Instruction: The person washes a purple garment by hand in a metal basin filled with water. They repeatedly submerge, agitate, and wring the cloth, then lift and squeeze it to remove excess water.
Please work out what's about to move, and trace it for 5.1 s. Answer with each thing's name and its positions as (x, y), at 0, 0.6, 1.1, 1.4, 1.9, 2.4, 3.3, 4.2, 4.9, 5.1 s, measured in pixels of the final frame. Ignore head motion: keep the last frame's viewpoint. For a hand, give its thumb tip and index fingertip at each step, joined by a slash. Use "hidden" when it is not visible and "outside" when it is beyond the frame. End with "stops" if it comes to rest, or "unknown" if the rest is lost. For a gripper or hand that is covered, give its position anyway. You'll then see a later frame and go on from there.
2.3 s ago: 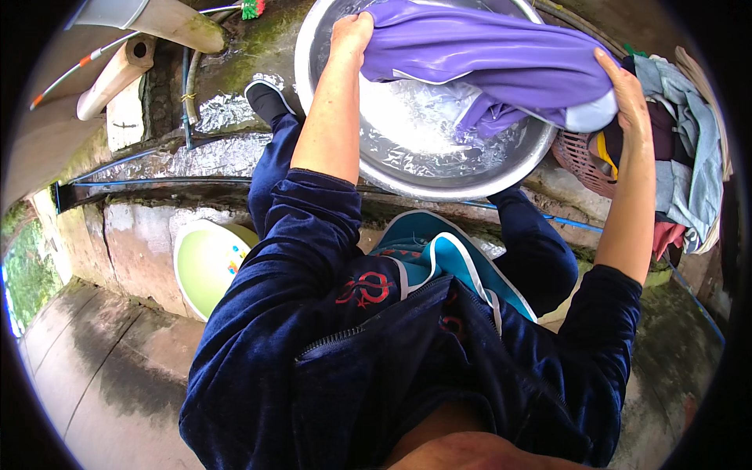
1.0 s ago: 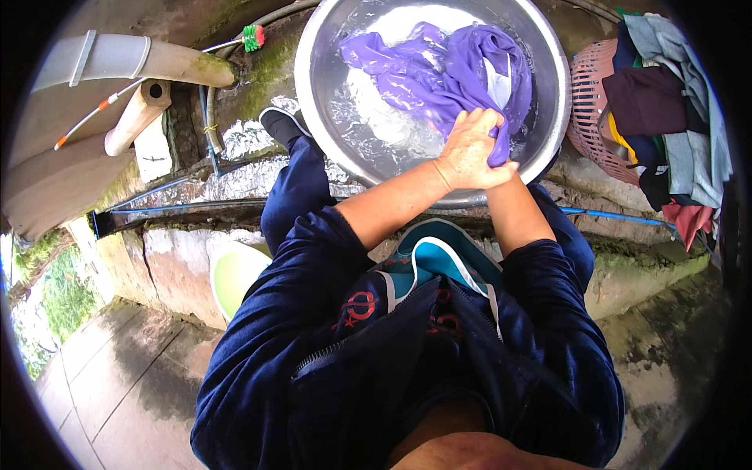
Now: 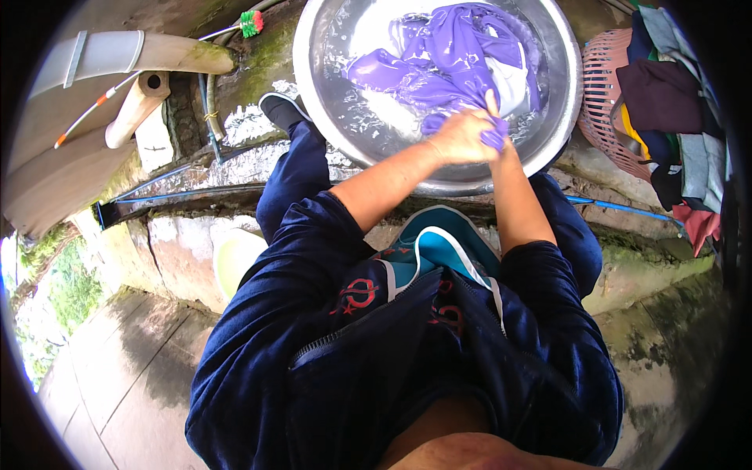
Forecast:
purple and white garment: (456, 68) (449, 73) (500, 56) (541, 38) (486, 25) (445, 60) (456, 65) (463, 59) (453, 72) (451, 70)
left hand: (495, 154)/(489, 138) (411, 67)/(414, 74) (430, 107)/(397, 56) (398, 61)/(396, 55) (366, 42)/(355, 40) (400, 99)/(372, 74) (506, 147)/(494, 142) (462, 120)/(463, 122) (401, 89)/(384, 84) (438, 88)/(422, 59)
right hand: (488, 93)/(461, 104) (456, 77)/(456, 75) (547, 7)/outside unknown

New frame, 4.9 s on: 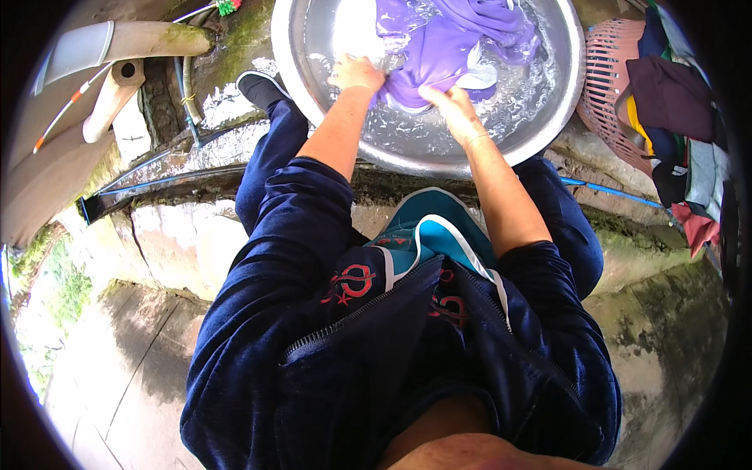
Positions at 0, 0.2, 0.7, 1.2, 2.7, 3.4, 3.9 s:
purple and white garment: (447, 47) (444, 45) (433, 47) (447, 45) (412, 44) (447, 58) (450, 59)
left hand: (388, 64)/(371, 58) (430, 64)/(412, 33) (396, 100)/(399, 85) (480, 126)/(480, 112) (392, 78)/(393, 63) (476, 45)/(447, 35) (412, 105)/(418, 68)
right hand: (419, 91)/(422, 80) (401, 120)/(416, 95) (449, 95)/(472, 102) (471, 59)/(443, 54) (457, 78)/(447, 83) (476, 57)/(445, 49) (480, 42)/(487, 52)

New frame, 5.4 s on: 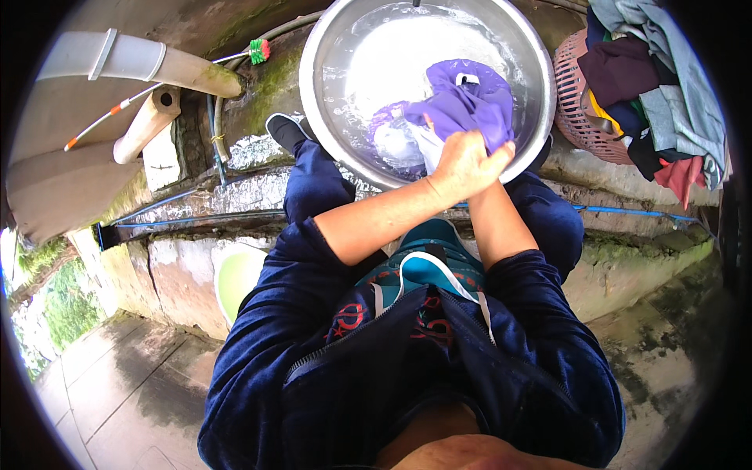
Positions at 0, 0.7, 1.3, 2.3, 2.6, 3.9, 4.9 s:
purple and white garment: (456, 108) (421, 109) (424, 117) (453, 105) (438, 113) (436, 105) (444, 114)
left hand: (508, 149)/(497, 153) (380, 64)/(361, 73) (412, 105)/(402, 66) (463, 104)/(457, 82) (409, 90)/(405, 76) (355, 74)/(367, 54) (417, 74)/(427, 75)
right hand: (486, 108)/(445, 100) (476, 58)/(445, 62) (459, 93)/(457, 102) (465, 82)/(456, 80) (477, 84)/(462, 88) (522, 66)/(503, 66) (460, 105)/(464, 81)

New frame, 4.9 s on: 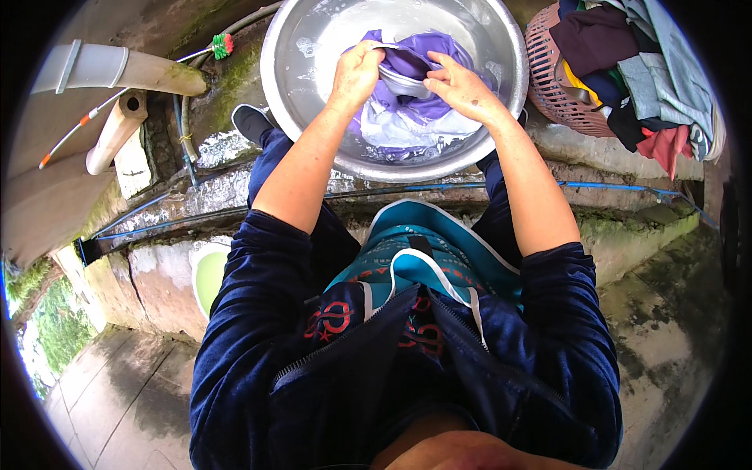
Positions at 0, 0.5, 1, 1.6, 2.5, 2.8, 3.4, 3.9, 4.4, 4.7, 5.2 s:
purple and white garment: (409, 92) (397, 92) (397, 97) (400, 81) (416, 80) (400, 97) (376, 92) (369, 86) (365, 90) (381, 73) (363, 68)
left hand: (378, 53)/(388, 52) (355, 40)/(362, 47) (379, 54)/(375, 50) (421, 104)/(399, 103) (366, 70)/(341, 39) (413, 90)/(403, 42) (346, 22)/(337, 10) (283, 17)/(271, 6) (263, 18)/(253, 12) (249, 21)/(246, 16) (268, 14)/(263, 3)
right hand: (425, 81)/(429, 57) (403, 91)/(410, 64) (383, 68)/(386, 64) (455, 19)/(441, 18) (486, 24)/(473, 26) (430, 51)/(415, 52) (417, 95)/(433, 108) (420, 100)/(430, 109) (446, 65)/(432, 64) outside/(443, 2) outside

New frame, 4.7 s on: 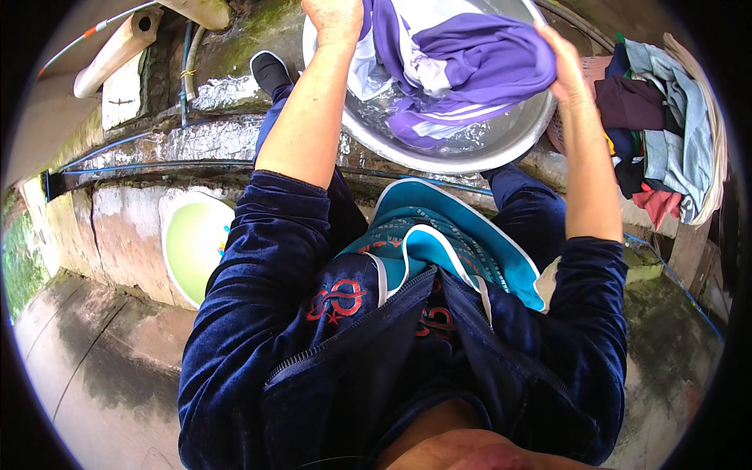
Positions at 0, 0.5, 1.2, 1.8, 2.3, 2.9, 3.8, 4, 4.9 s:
purple and white garment: (452, 65) (434, 53) (435, 49) (447, 39) (445, 56) (410, 66) (432, 66) (442, 73) (449, 88)
left hand: outside outside outside outside (380, 3)/outside (391, 108)/(400, 92) (399, 125)/(386, 103) (408, 130)/(389, 97) (396, 137)/(383, 124)
right hand: (536, 22)/(522, 25) outside (415, 64)/(419, 61) (548, 56)/(534, 45) (513, 77)/(517, 66) (457, 114)/(461, 88) (473, 101)/(469, 97) (492, 82)/(488, 75) (513, 101)/(511, 94)

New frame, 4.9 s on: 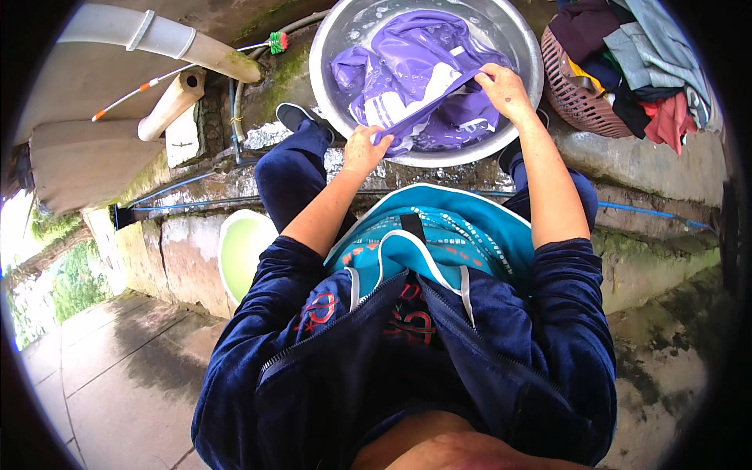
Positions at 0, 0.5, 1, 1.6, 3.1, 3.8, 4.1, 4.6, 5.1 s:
purple and white garment: (421, 85) (430, 86) (426, 83) (426, 72) (433, 81) (476, 79) (460, 73) (436, 87) (446, 84)
left hand: (392, 140)/(381, 132) (416, 151)/(414, 135) (384, 93)/(375, 91) outside (389, 114)/(380, 91) (407, 99)/(408, 86) (419, 98)/(410, 94) (393, 110)/(395, 103) (375, 114)/(378, 106)
right hand: (478, 76)/(479, 72) (514, 76)/(507, 68) (487, 64)/(488, 65) outside (485, 77)/(474, 73) (573, 62)/(538, 42) (551, 29)/(535, 13) (480, 49)/(472, 41) (425, 95)/(418, 88)

